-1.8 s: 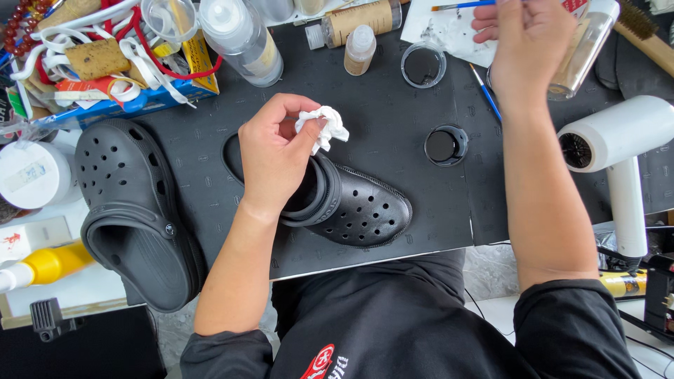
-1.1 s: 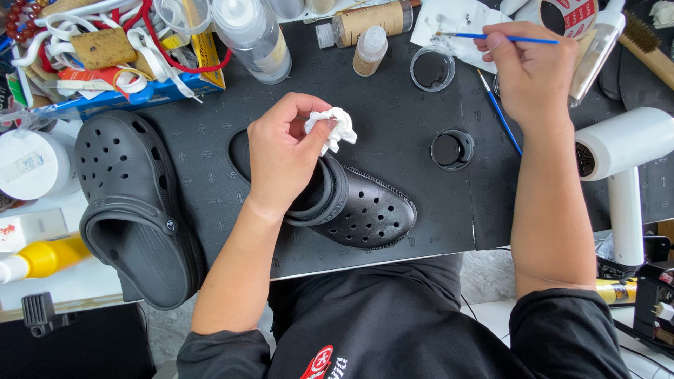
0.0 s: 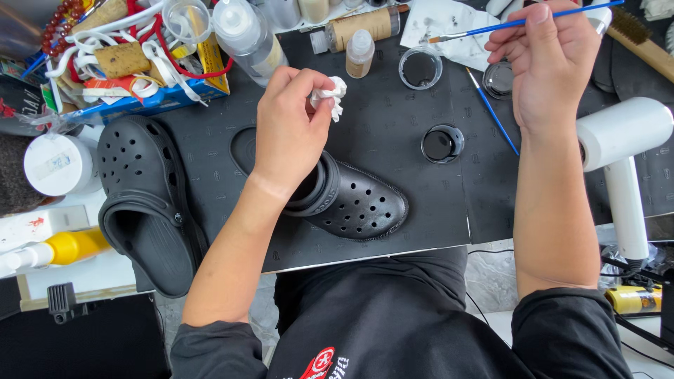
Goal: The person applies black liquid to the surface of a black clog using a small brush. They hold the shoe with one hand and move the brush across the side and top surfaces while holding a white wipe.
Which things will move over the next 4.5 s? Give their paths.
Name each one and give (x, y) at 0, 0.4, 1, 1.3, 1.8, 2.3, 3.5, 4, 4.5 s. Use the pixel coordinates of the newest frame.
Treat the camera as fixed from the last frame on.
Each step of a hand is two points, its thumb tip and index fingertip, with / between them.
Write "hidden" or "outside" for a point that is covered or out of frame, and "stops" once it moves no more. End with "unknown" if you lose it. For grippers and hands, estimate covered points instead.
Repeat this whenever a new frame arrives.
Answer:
black clog: (331, 192) (331, 192) (330, 194) (330, 195) (324, 198) (315, 188) (307, 189) (307, 194) (317, 191)
blue flat paintbrush: (527, 22) (562, 61) (483, 137) (510, 116) (480, 133) (477, 130) (490, 131) (490, 133) (497, 129)
crumpled white wipe: (331, 97) (320, 75) stops
left hand: (331, 99)/(328, 86) (329, 131)/(319, 107) (340, 177)/(313, 201) (338, 179)/(314, 198) (318, 194)/(306, 205) (299, 214)/(297, 214) (280, 219)/(287, 211) (277, 239)/(282, 224) (303, 203)/(299, 210)
right hand: (546, 16)/(518, 34) (569, 57)/(547, 65) (470, 138)/(470, 143) (502, 109)/(495, 122) (476, 125)/(475, 132) (469, 132)/(468, 139) (480, 127)/(484, 136) (479, 127)/(486, 140) (486, 124)/(489, 135)

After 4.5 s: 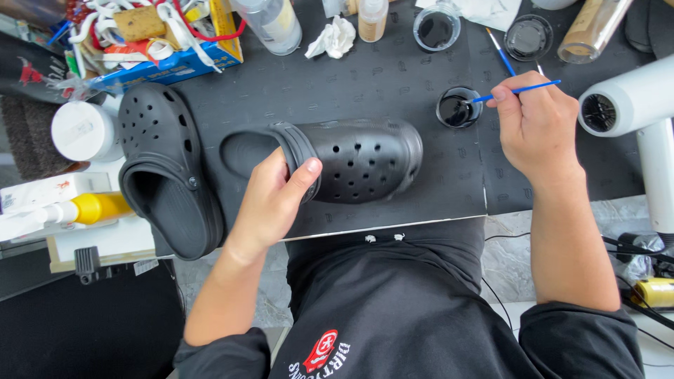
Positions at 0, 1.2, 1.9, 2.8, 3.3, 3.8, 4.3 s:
black clog: (329, 160) (346, 172) (345, 165) (360, 175) (359, 178) (358, 173) (348, 176)
blue flat paintbrush: (512, 93) (524, 87) (569, 112) (551, 234) (537, 258) (535, 267) (544, 266)
left hand: (315, 163)/(312, 172) (316, 197)/(328, 188) (320, 205)/(330, 189) (329, 227)/(344, 205) (333, 233)/(346, 217) (339, 236)/(337, 237) (338, 241)/(330, 226)
right hand: (501, 88)/(503, 99) (512, 78)/(513, 91) (585, 100)/(555, 107) (574, 249)/(551, 214) (553, 270)/(539, 234) (559, 284)/(545, 247) (576, 291)/(557, 251)

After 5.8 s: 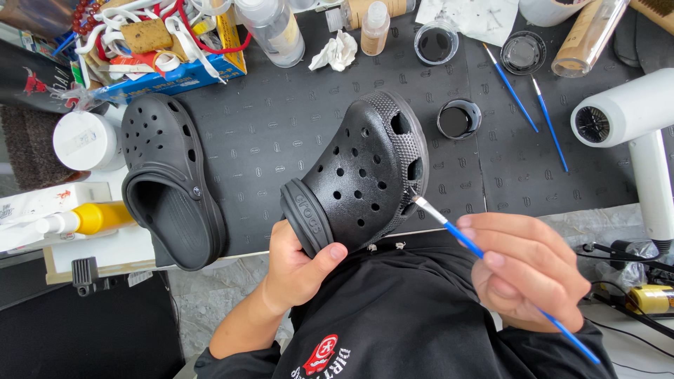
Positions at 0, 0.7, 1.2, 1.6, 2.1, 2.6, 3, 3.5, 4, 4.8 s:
black clog: (356, 181) (354, 179) (354, 183) (354, 183) (355, 188) (360, 193) (360, 195) (356, 191) (361, 176) (378, 145)
blue flat paintbrush: (499, 274) (502, 293) (507, 286) (496, 281) (545, 258) (559, 232) (561, 232) (561, 238) (576, 192) (542, 100)
left hand: (339, 245)/(333, 245) (340, 247)/(334, 244) (341, 253)/(334, 244) (342, 254)/(334, 244) (342, 258)/(337, 243) (349, 262)/(342, 248) (350, 263)/(341, 247) (340, 258)/(336, 244) (333, 225)/(339, 215) (343, 165)/(354, 167)
right hand: (503, 279)/(504, 251) (505, 291)/(506, 268) (506, 269)/(510, 259) (482, 256)/(500, 260) (548, 249)/(522, 232) (573, 220)/(543, 215) (581, 227)/(553, 210) (577, 223)/(540, 212) (642, 198)/(599, 175) (562, 88)/(528, 98)

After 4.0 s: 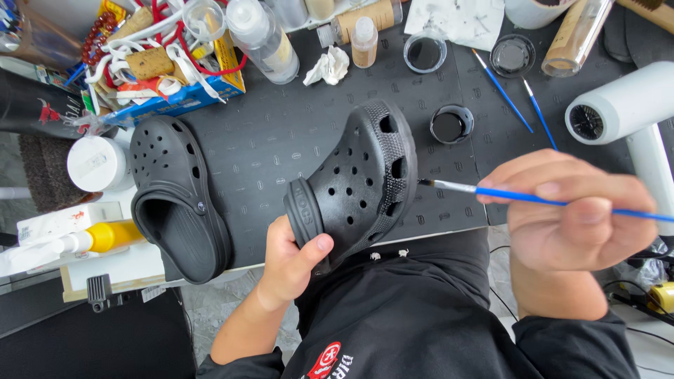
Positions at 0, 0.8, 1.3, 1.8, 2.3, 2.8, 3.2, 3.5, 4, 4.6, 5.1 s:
black clog: (352, 189) (368, 158) (369, 154) (370, 154) (369, 151) (371, 155) (359, 144) stops
blue flat paintbrush: (546, 200) (515, 112) (499, 116) (498, 129) (481, 126) (527, 168) (519, 135) (504, 133) (473, 143) (451, 150) (471, 133)
left hand: (326, 237)/(333, 227) (335, 179)/(347, 180) (336, 179)/(339, 187) (338, 180)/(333, 191) (340, 179)/(340, 189) (345, 198)/(340, 198) (349, 193)/(341, 187) (349, 192)/(339, 190) (351, 192)/(338, 192) (348, 190)/(336, 191) (354, 188)/(341, 188)
right hand: (603, 205)/(566, 183) (531, 101)/(503, 110) (508, 110)/(494, 112) (493, 125)/(500, 121) (481, 123)/(489, 121) (601, 177)/(542, 157) (561, 138)/(535, 126) (494, 129)/(504, 124) (463, 141)/(479, 132) (438, 149)/(462, 144) (456, 130)/(475, 123)

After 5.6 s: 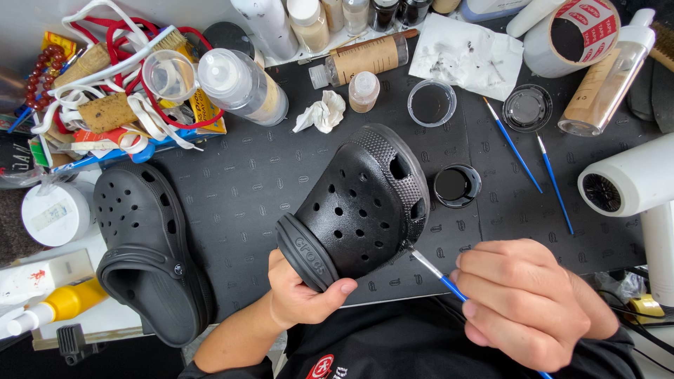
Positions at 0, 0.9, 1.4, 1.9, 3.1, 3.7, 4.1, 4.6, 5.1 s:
black clog: (355, 211) (353, 202) (346, 197) (345, 197) (351, 210) (353, 220) (354, 221) (354, 225) (356, 231)
blue flat paintbrush: (477, 311) (451, 313) (442, 315) (473, 318) (568, 301) (582, 318) (597, 309) (605, 313) (627, 231)
left hand: (351, 281)/(336, 272) (348, 273)/(336, 265) (338, 270)/(329, 259) (331, 265)/(327, 256) (331, 279)/(327, 261) (329, 288)/(331, 256) (327, 290)/(330, 256) (325, 291)/(333, 249) (326, 297)/(337, 244)
right hand: (456, 322)/(481, 293) (425, 319)/(452, 299) (422, 320)/(446, 304) (445, 308)/(469, 296) (542, 298)/(541, 259) (537, 297)/(541, 265) (569, 306)/(565, 269) (572, 321)/(553, 285) (626, 231)/(577, 218)

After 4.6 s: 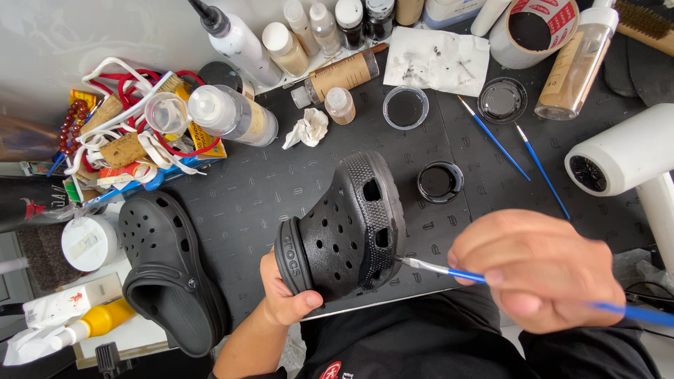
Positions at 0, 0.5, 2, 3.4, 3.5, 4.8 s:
black clog: (341, 234) (344, 239) (347, 248) (350, 241) (353, 236) (348, 234)
blue flat paintbrush: (537, 288) (554, 212) (549, 268) (559, 299) (554, 310) (535, 319)
left hand: (316, 298)/(324, 259) (318, 304)/(327, 253) (322, 313)/(334, 257) (325, 303)/(331, 274) (328, 298)/(329, 276) (323, 300)/(332, 260)
right hand: (506, 297)/(495, 268) (550, 212)/(516, 205) (523, 274)/(504, 243) (515, 295)/(496, 266) (523, 310)/(507, 278) (496, 309)/(498, 284)

